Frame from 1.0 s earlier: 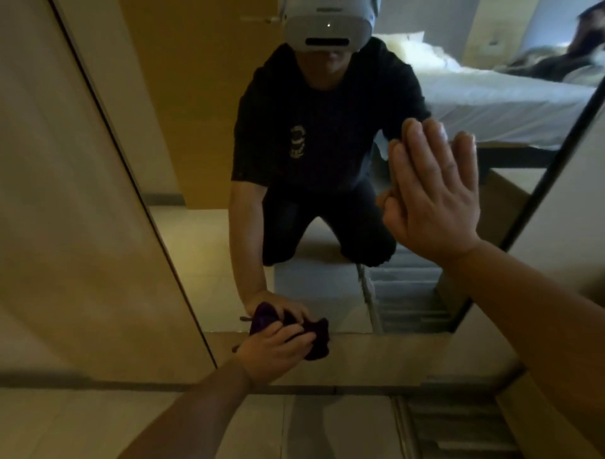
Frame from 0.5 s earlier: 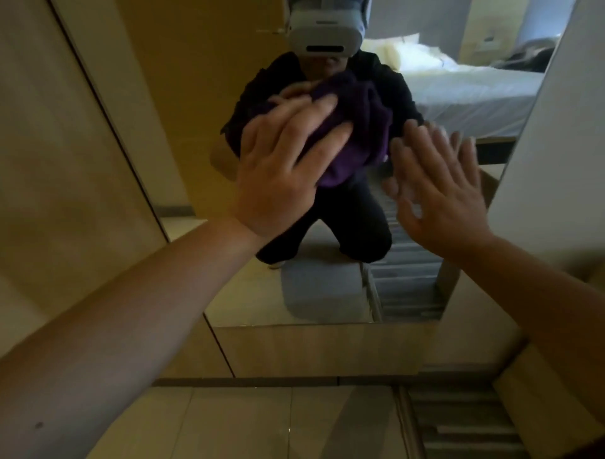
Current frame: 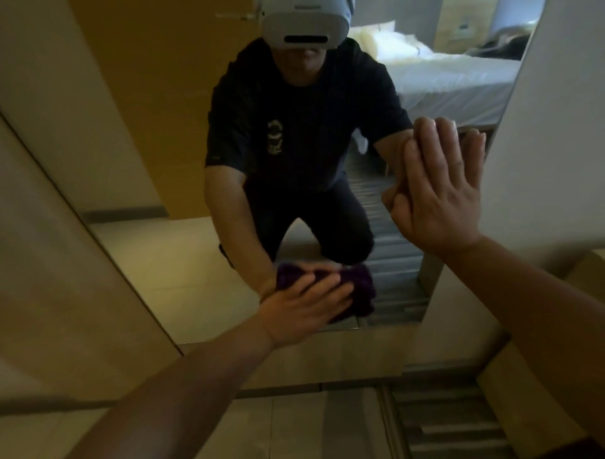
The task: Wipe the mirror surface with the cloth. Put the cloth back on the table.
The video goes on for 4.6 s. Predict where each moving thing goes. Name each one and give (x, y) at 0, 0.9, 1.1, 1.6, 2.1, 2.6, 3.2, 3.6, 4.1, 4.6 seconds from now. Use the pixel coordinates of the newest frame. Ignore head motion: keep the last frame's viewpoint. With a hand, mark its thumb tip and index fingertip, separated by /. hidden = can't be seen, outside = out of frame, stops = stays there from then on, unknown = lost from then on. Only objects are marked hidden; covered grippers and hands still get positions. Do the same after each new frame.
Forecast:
purple cloth: (331, 293) (415, 117) (404, 185) (382, 298) (443, 173) (396, 323) (376, 309) (464, 31) hidden hidden
left hand: (322, 302)/(348, 290) (420, 125)/(446, 105) (405, 204)/(430, 181) (377, 298)/(393, 290) (450, 192)/(473, 168) (399, 337)/(403, 334) (365, 316)/(390, 311) (459, 27)/(522, 28) unknown
right hand: (399, 180)/(413, 131) (498, 183)/(519, 139) (481, 188)/(510, 142) (474, 187)/(508, 140) (477, 188)/(505, 145) (477, 187)/(507, 143) (486, 204)/(504, 160) unknown

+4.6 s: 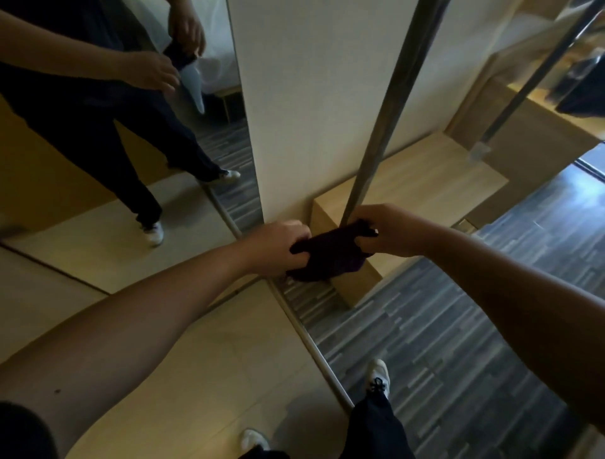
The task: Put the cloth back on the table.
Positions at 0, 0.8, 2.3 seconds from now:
purple cloth: (330, 253) (416, 244) (388, 238)
left hand: (309, 253)/(307, 249) (402, 245)/(401, 240) (375, 248)/(367, 254)
right hand: (356, 240)/(351, 235) (432, 237)/(425, 239) (404, 243)/(410, 246)

